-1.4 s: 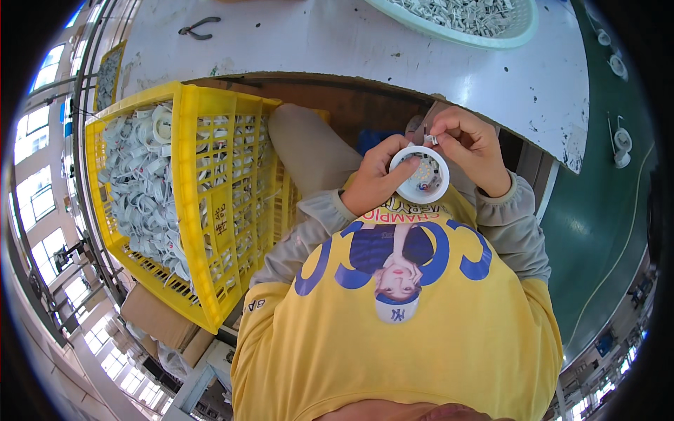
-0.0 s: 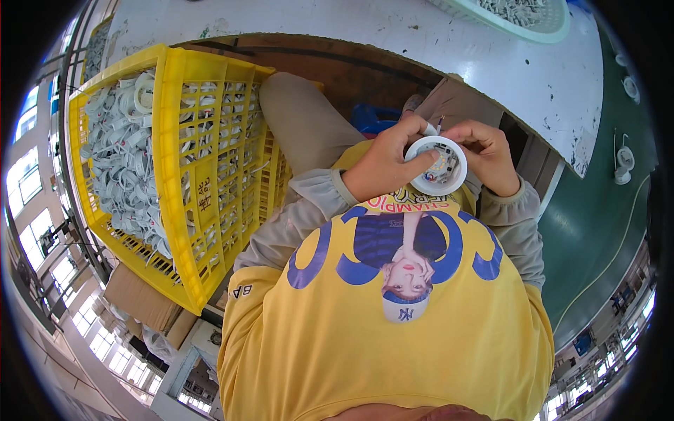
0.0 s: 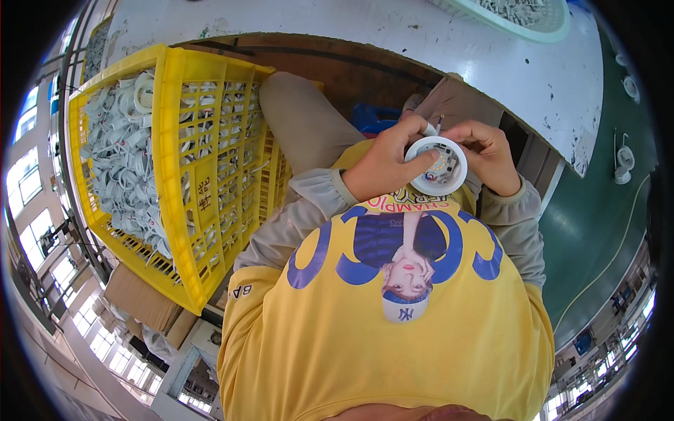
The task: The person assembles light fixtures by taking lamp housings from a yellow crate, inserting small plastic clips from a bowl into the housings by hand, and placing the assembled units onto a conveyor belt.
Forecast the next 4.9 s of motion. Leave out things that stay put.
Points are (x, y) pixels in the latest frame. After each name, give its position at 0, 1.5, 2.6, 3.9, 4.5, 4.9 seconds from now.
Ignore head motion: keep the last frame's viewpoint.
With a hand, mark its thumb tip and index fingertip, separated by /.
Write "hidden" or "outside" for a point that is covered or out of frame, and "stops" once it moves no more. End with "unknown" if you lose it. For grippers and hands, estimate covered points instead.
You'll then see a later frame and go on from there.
white round lamp housing with wire: (436, 165) (439, 179) (431, 179) (426, 177) (423, 172) (429, 174)
left hand: (436, 158)/(436, 141) (437, 172)/(439, 153) (433, 157)/(425, 158) (423, 150)/(421, 156) (421, 143)/(417, 152) (427, 147)/(421, 151)
right hand: (450, 148)/(444, 140) (448, 172)/(455, 165) (441, 171)/(444, 170) (432, 165)/(435, 167) (430, 162)/(432, 159) (437, 161)/(437, 159)

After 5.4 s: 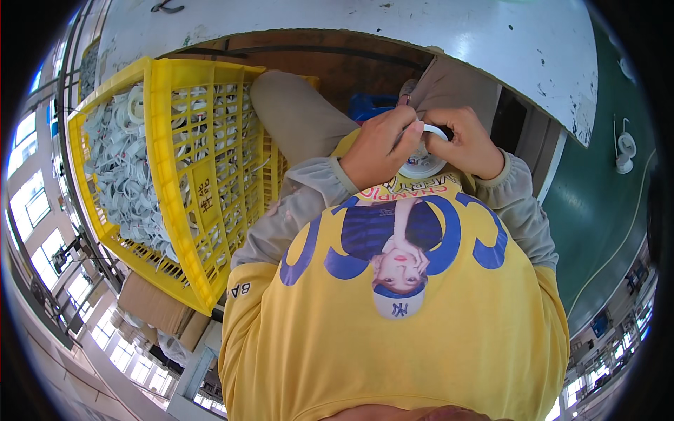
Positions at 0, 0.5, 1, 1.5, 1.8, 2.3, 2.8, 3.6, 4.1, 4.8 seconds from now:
white round lamp housing with wire: (421, 152) (423, 152) (422, 155) (420, 151) (421, 153) (419, 153) (417, 152) (416, 132) (390, 134) (397, 136)
left hand: (417, 128)/(413, 129) (413, 122)/(412, 128) (413, 128)/(415, 134) (410, 126)/(406, 132) (412, 127)/(411, 132) (410, 127)/(408, 132) (409, 127)/(406, 130) (410, 108)/(408, 119) (366, 100)/(393, 109) (376, 97)/(404, 118)
right hand: (431, 140)/(432, 136) (429, 142)/(432, 142) (427, 144)/(432, 146) (428, 140)/(432, 140) (425, 144)/(435, 144) (423, 142)/(431, 142) (421, 141)/(426, 140) (418, 122)/(422, 123) (425, 122)/(416, 95) (419, 130)/(418, 110)

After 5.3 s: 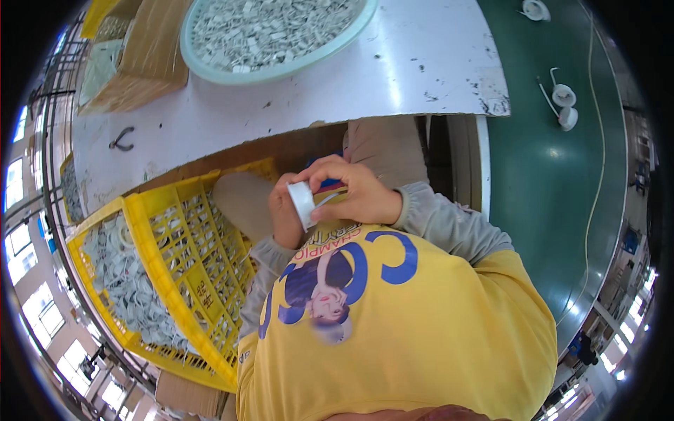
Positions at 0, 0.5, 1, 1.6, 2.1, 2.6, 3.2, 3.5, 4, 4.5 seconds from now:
white round lamp housing with wire: (302, 204) (147, 256) hidden hidden hidden hidden hidden hidden hidden hidden
white round lamp housing with wire: (568, 119) (568, 119) (577, 117) (366, 143) (303, 170) (318, 187) (325, 188) (325, 188) (323, 199) (332, 204)
small white plastic clip: hidden hidden hidden hidden hidden hidden (225, 37) (275, 74) (319, 157) (324, 154)
left hand: (276, 183)/(305, 184) (139, 270)/(138, 249) (135, 245)/(137, 243) (225, 184)/(234, 167) (292, 174)/(305, 167) (301, 176)/(312, 175) (311, 177)/(320, 174) (323, 180)/(323, 170) (315, 185)/(320, 178) (327, 188)/(333, 181)
right hand: (317, 217)/(319, 193) (574, 100)/(582, 98) (576, 125)/(574, 121) (403, 139)/(402, 137) (305, 199)/(305, 180) (236, 54)/(221, 50) (241, 36)/(230, 35) (283, 68)/(269, 69) (326, 150)/(323, 149) (320, 150)/(315, 156)

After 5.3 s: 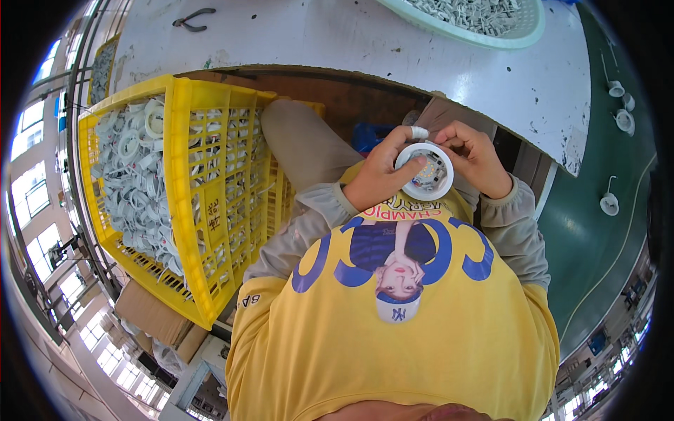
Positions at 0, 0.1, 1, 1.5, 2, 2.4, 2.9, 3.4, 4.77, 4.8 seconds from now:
left hand: (423, 161)/(424, 134) (422, 160)/(426, 138) (422, 160)/(428, 145) (425, 166)/(431, 149) (425, 166)/(432, 147) (424, 164)/(432, 142) (425, 164)/(432, 145) (426, 170)/(432, 154) (424, 164)/(417, 164) (424, 164)/(417, 164)
right hand: (440, 151)/(438, 142) (439, 154)/(437, 145) (439, 158)/(438, 151) (446, 161)/(439, 155) (444, 163)/(437, 161) (442, 160)/(440, 162) (446, 162)/(437, 160) (446, 169)/(437, 164) (434, 176)/(433, 169) (434, 176)/(433, 170)

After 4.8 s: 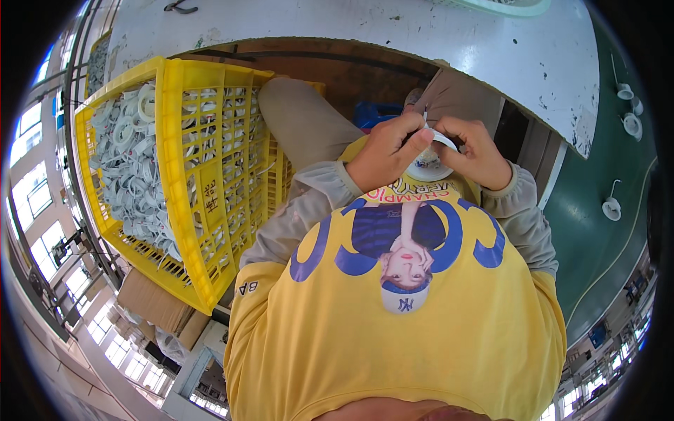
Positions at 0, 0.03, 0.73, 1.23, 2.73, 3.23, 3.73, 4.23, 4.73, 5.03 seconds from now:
white round lamp housing with wire: (431, 156) (431, 156) (431, 165) (429, 167) (435, 176) (432, 176) (430, 154) (422, 170) (419, 160) (413, 148)
small white plastic clip: hidden hidden hidden hidden hidden hidden hidden (436, 156) (446, 131) outside
left hand: (429, 136)/(421, 137) (428, 136)/(421, 137) (427, 137)/(423, 147) (426, 139)/(423, 149) (436, 149)/(431, 154) (434, 149)/(429, 155) (433, 156)/(430, 140) (425, 186)/(426, 159) (422, 166)/(419, 143) (415, 142)/(411, 134)
right hand: (440, 149)/(438, 143) (439, 150)/(438, 143) (441, 157)/(445, 152) (440, 160)/(444, 155) (443, 166)/(448, 163) (441, 167)/(445, 163) (445, 161)/(446, 148) (449, 168)/(432, 144) (455, 136)/(443, 130) outside

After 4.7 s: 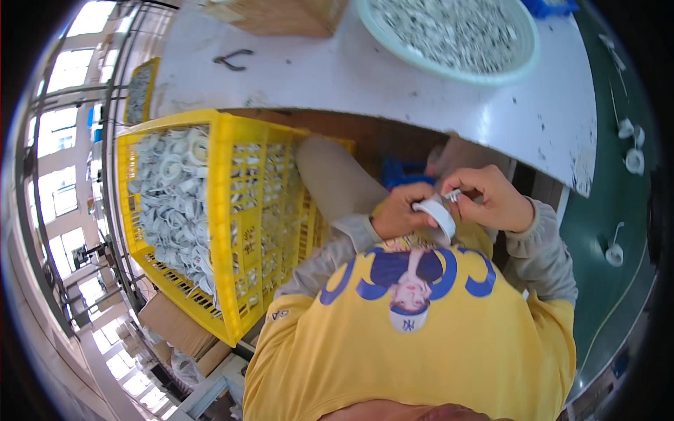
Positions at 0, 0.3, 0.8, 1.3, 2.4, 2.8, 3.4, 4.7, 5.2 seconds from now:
white round lamp housing with wire: (435, 219) (430, 209) (428, 201) (426, 196) (438, 204) (447, 207) (450, 212) (446, 221) (444, 224)
small white plastic clip: (454, 195) outside hidden hidden hidden hidden hidden hidden hidden
small white plastic clip: hidden hidden hidden (459, 29) (463, 152) hidden hidden hidden hidden
left hand: (436, 225)/(435, 204) (431, 204)/(429, 196) (427, 195)/(428, 187) (424, 185)/(429, 178) (438, 195)/(441, 187) (451, 203)/(449, 185) (451, 206)/(451, 190) (444, 215)/(447, 201) (446, 202)/(438, 210)
right hand: (461, 199)/(451, 194) (350, 4)/(345, 1) (439, 17)/(434, 7) (464, 35)/(458, 24) (471, 164)/(463, 150) (464, 193)/(461, 182) (465, 195)/(460, 188) (457, 216)/(459, 210) (455, 216)/(460, 213)

